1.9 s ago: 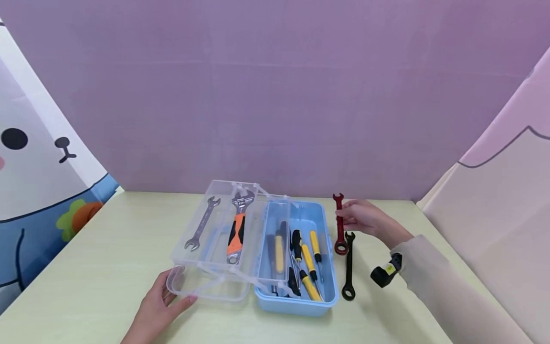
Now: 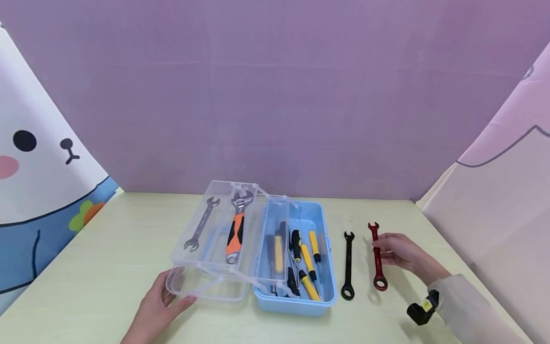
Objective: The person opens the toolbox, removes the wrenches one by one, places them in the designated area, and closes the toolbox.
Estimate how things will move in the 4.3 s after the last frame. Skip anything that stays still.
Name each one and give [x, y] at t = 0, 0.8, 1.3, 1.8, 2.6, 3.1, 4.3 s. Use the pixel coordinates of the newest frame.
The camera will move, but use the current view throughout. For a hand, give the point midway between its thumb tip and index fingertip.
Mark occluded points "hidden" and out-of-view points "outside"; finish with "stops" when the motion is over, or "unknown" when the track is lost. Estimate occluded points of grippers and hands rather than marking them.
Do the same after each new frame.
red combination wrench: [377, 256] [375, 264] [371, 267] stops
right hand: [370, 245] [368, 254] [365, 257] [364, 259] [368, 264] [370, 264] [358, 236]

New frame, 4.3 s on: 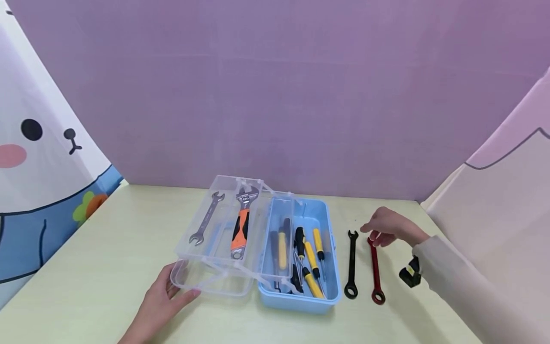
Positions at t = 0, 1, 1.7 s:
right hand: [363, 235] [323, 204] [289, 186]

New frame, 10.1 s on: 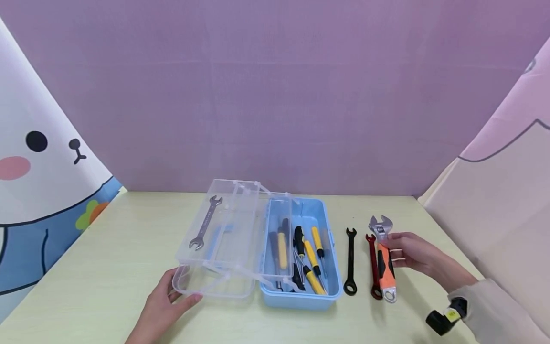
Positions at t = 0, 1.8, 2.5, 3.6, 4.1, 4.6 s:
adjustable wrench with orange and black handle: [385, 259] [401, 266] stops
right hand: [376, 246] [396, 255] [395, 257] [396, 256] [397, 257] [401, 243]

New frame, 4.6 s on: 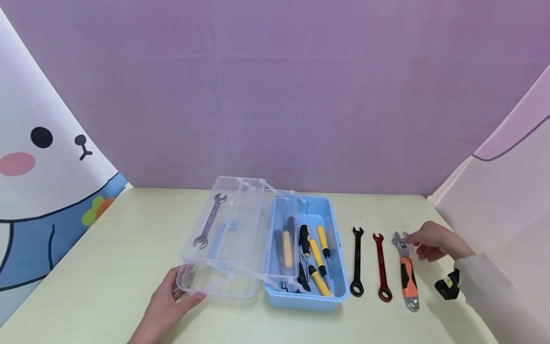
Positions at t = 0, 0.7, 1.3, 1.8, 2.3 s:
right hand: [410, 244] [399, 225] [387, 212] [367, 201] unknown

